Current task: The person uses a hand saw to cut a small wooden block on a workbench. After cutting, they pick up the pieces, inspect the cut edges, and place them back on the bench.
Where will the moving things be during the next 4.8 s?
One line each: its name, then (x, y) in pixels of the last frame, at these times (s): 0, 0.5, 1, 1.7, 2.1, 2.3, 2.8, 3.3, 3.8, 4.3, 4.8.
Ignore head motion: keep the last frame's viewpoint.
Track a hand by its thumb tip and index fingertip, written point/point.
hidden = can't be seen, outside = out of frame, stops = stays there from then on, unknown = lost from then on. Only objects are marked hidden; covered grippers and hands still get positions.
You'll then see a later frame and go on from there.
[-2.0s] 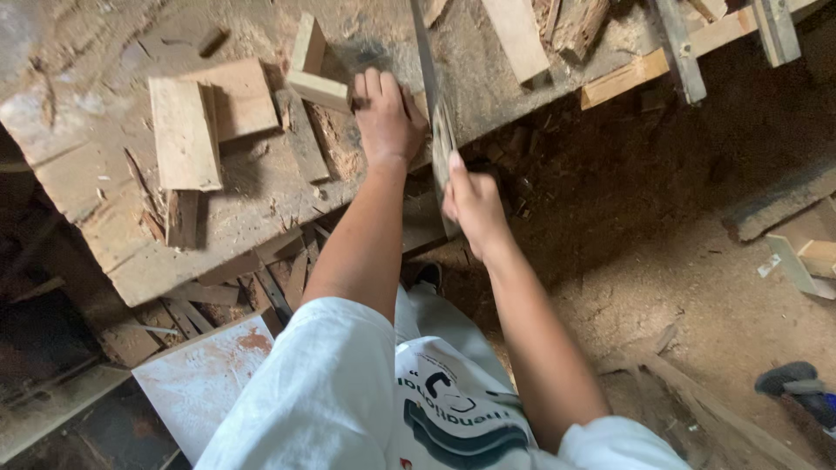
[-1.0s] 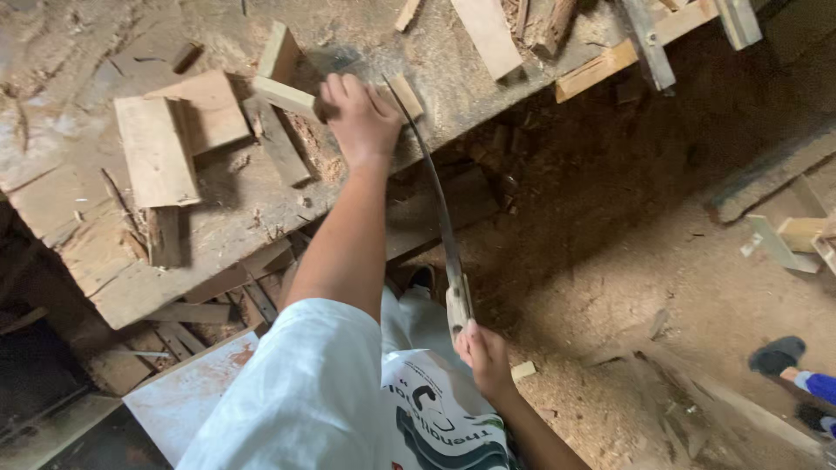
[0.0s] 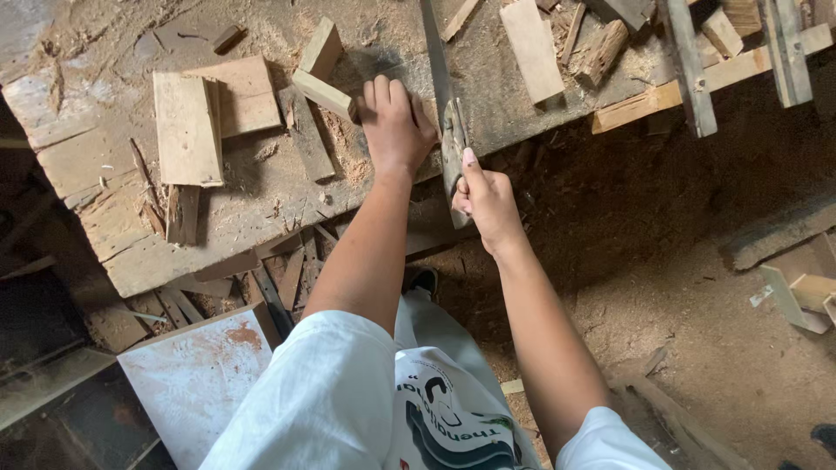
hand saw with wooden handle: (440, 72) (439, 71) (439, 97) (474, 272) (511, 155) (445, 88) (439, 81) (439, 98) (463, 215) (508, 275) (442, 87)
right hand: (466, 156)/(467, 197) (471, 153)/(470, 195) (468, 187)/(473, 227) (508, 376)/(507, 401) (528, 280)/(515, 305) (478, 176)/(481, 216) (471, 161)/(470, 203) (468, 174)/(473, 213) (496, 310)/(500, 346) (545, 388)/(522, 402) (475, 168)/(475, 208)

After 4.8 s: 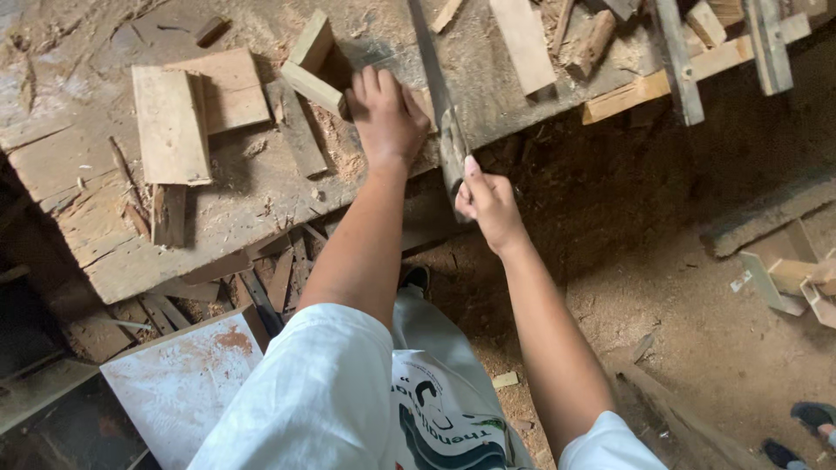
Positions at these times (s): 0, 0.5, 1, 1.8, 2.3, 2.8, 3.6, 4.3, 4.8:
hand saw with wooden handle: (435, 78) (431, 68) (442, 145) (496, 267) (434, 70) (428, 64) (468, 242) (462, 118) (429, 74)
right hand: (470, 160)/(471, 200) (467, 146)/(468, 188) (478, 239)/(481, 274) (536, 371)/(526, 395) (468, 157)/(467, 198) (466, 143)/(466, 186) (511, 342)/(506, 373) (507, 229)/(506, 266) (474, 154)/(474, 198)

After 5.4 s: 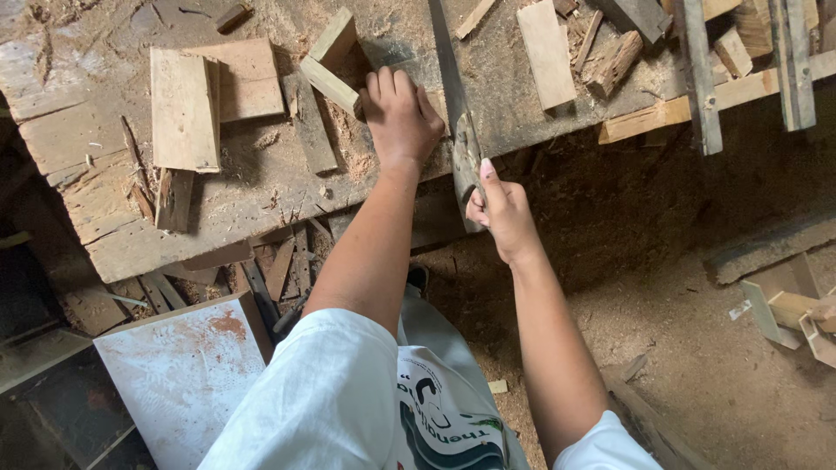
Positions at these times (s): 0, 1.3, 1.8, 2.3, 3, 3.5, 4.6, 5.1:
hand saw with wooden handle: (452, 81) (468, 222) (504, 257) (441, 62) (453, 132) (479, 270) (440, 91) (443, 88)
right hand: (487, 163)/(483, 208) (505, 316)/(489, 335) (534, 362)/(519, 385) (480, 142)/(476, 190) (488, 224)/(492, 264) (511, 367)/(507, 403) (482, 172)/(486, 218) (480, 166)/(484, 208)

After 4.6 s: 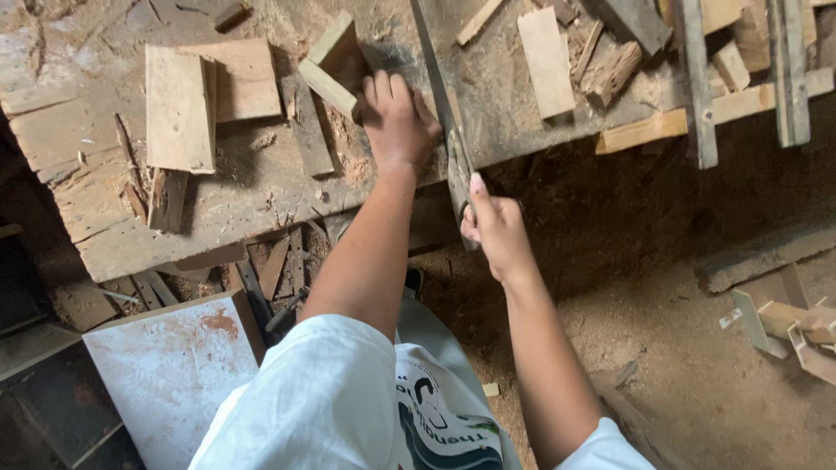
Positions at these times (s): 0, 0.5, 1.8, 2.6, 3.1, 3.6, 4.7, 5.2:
hand saw with wooden handle: (441, 98) (444, 95) (473, 205) (456, 133) (456, 123) (458, 126) (465, 144) (465, 161)
small wooden block: (428, 112) (432, 112) (441, 115) (441, 112) (436, 117) (439, 120) (448, 114) (441, 122)
left hand: (418, 94)/(405, 90) (416, 97)/(406, 91) (416, 98)/(410, 88) (425, 101)/(422, 83) (423, 114)/(433, 88) (432, 113)/(435, 90) (434, 105)/(432, 83) (419, 98)/(435, 78)
right hand: (480, 181)/(482, 226) (478, 174)/(480, 216) (499, 298)/(500, 314) (482, 234)/(492, 248) (483, 213)/(495, 234) (471, 226)/(484, 171) (471, 247)/(486, 193) (472, 231)/(484, 176)

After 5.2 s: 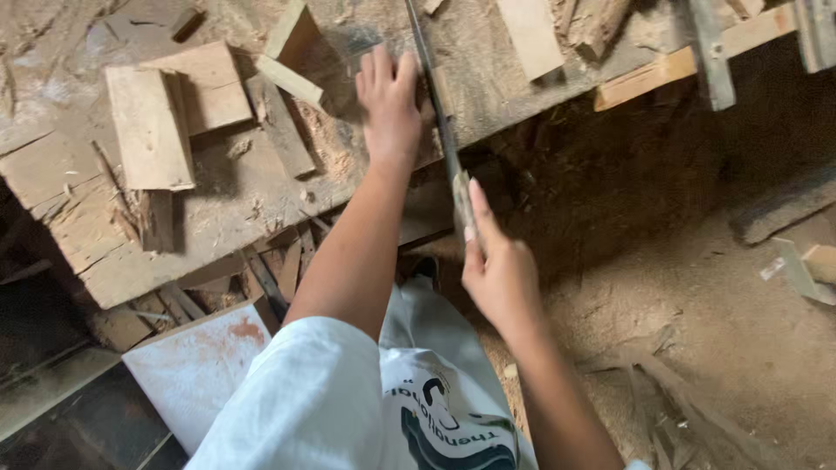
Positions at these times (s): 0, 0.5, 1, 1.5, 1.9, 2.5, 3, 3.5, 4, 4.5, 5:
hand saw with wooden handle: (445, 137) (436, 105) (442, 115) (446, 157) (443, 137) (438, 112) (442, 130) (420, 70) (430, 83) (443, 128) (438, 127)
small wooden block: (422, 99) (424, 85) (422, 88) (426, 93) (424, 89) (424, 80) (423, 82) (413, 76) (418, 78) (419, 78) (418, 88)
left hand: (395, 77)/(407, 52) (413, 73)/(410, 56) (402, 72)/(403, 46) (403, 83)/(407, 63) (410, 85)/(408, 60) (411, 75)/(408, 58) (408, 70)/(405, 50) (404, 64)/(401, 48) (406, 73)/(401, 48) (407, 77)/(400, 57) (415, 94)/(397, 60)
right hand: (464, 211)/(469, 150) (465, 219)/(469, 162) (469, 219)/(475, 164) (467, 224)/(469, 168) (466, 217)/(471, 167) (470, 222)/(474, 169) (466, 206)/(469, 150) (463, 200)/(462, 143) (465, 206)/(467, 152) (476, 235)/(481, 178) (468, 225)/(470, 167)

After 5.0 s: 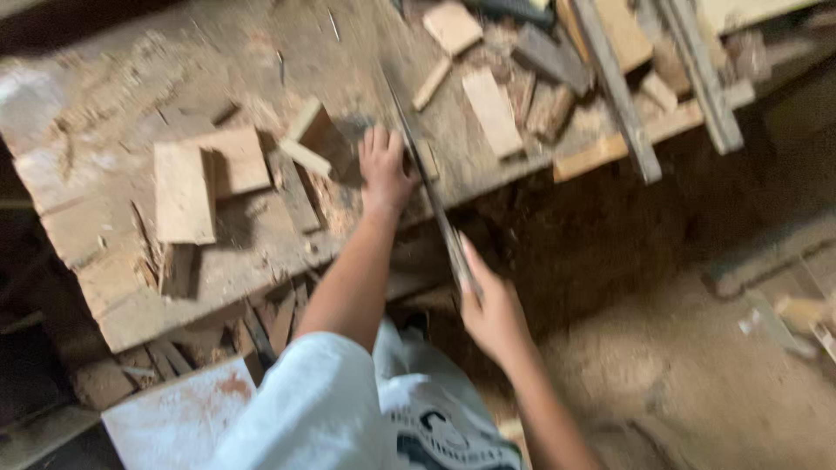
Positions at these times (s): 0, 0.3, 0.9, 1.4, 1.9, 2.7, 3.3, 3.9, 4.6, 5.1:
hand saw with wooden handle: (430, 193) (433, 181) (422, 167) (427, 186) (422, 169) (417, 154) (427, 192) (423, 168) stops
small wooden block: (414, 164) (417, 165) (413, 158) (411, 152) (412, 150) (411, 153) (412, 153) (415, 154) (411, 147) (411, 138)
left hand: (411, 169)/(397, 143) (412, 176)/(405, 149) (412, 164)/(399, 140) (410, 147)/(398, 137) (405, 153)/(399, 131) (406, 152)/(401, 135) (410, 157)/(400, 133) (398, 147)/(397, 127) (404, 155)/(398, 133) (406, 145)/(397, 126)
right hand: (456, 273)/(456, 224) (455, 268)/(456, 224) (451, 261)/(453, 218) (453, 263)/(454, 217) (449, 248)/(451, 202) (450, 257)/(452, 213) (446, 256)/(451, 210) (452, 265)/(454, 222) (453, 257)/(456, 213) (455, 263)/(456, 224)

